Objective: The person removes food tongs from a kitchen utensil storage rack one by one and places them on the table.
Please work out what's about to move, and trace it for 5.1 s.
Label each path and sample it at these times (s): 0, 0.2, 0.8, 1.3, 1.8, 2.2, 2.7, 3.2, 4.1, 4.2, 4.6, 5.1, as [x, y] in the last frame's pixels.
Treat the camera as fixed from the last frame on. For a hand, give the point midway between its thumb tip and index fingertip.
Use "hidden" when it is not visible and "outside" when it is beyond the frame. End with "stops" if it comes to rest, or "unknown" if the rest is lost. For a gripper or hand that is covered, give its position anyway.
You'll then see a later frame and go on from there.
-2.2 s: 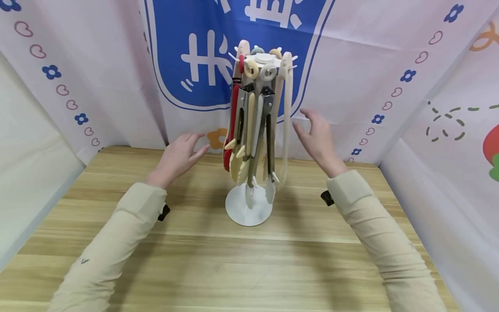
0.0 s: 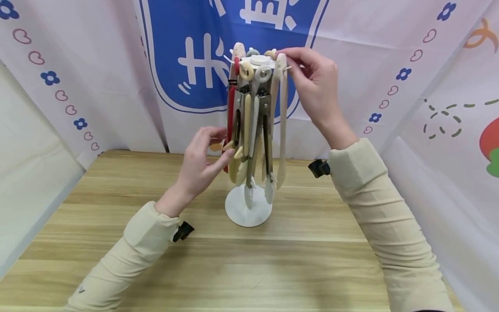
steel tongs with cream-yellow tips: [242, 129] [242, 129] [242, 128] [242, 128] [240, 128] [237, 126] [232, 124] [217, 122] [191, 136] [190, 140] [188, 151] [184, 166]
left hand: [223, 140] [228, 143] [233, 143] [233, 143] [230, 145] [228, 144] [223, 143] [208, 139] [183, 149] [181, 152] [178, 159] [178, 172]

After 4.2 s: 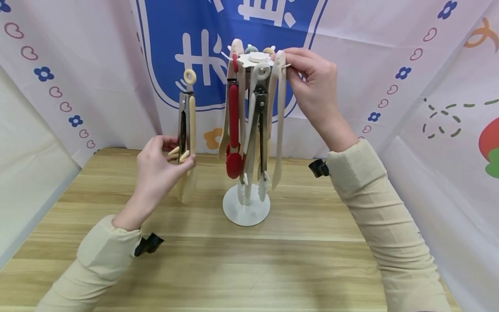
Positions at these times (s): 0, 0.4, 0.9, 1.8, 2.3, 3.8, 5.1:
steel tongs with cream-yellow tips: [187, 139] [185, 150] [181, 165] [178, 182] [178, 191] [178, 203] [184, 203]
left hand: [178, 151] [175, 158] [175, 171] [172, 185] [172, 196] [175, 201] [206, 162]

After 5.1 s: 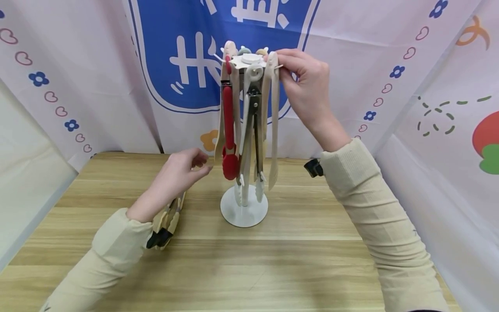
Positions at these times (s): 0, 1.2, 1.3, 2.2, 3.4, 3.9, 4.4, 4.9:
steel tongs with red tips: [228, 121] [228, 121] [228, 121] [228, 121] [223, 120] [221, 119] [214, 116] [198, 114]
left hand: [202, 163] [221, 137] [221, 137] [225, 135] [220, 132] [217, 131] [212, 130] [196, 129]

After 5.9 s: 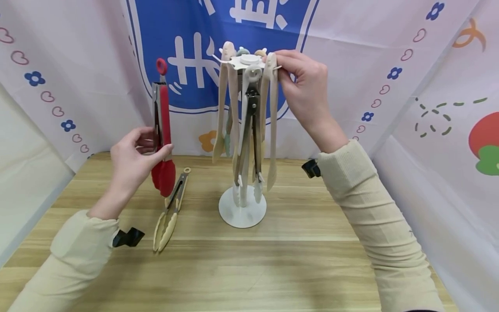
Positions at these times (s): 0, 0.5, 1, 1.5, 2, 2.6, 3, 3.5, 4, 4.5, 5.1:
steel tongs with red tips: [162, 130] [157, 146] [153, 160] [149, 173] [146, 185] [147, 197] [147, 201] [148, 206] [148, 206] [149, 206] [152, 210]
left hand: [159, 139] [151, 149] [146, 159] [145, 172] [142, 186] [143, 198] [144, 202] [147, 205] [147, 205] [147, 205] [156, 187]

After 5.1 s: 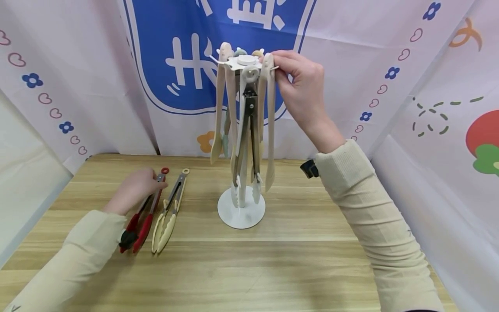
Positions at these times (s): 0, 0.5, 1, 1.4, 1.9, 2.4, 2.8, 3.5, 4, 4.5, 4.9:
pale pink plastic tongs: [225, 112] [225, 112] [225, 112] [225, 112] [225, 112] [225, 112] [226, 111] [221, 110] [217, 109] [213, 105] [210, 104]
left hand: [155, 188] [180, 168] [195, 152] [203, 137] [214, 127] [219, 124] [221, 124] [217, 124] [212, 122] [208, 119] [206, 118]

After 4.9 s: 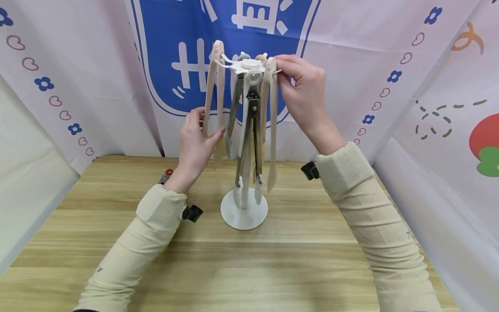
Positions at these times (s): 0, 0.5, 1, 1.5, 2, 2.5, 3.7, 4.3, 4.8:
pale pink plastic tongs: [214, 107] [205, 111] [194, 119] [176, 127] [163, 135] [149, 144] [125, 170] [122, 183] [120, 195]
left hand: [211, 120] [202, 124] [189, 128] [172, 134] [157, 139] [143, 147] [123, 171] [120, 185] [120, 198]

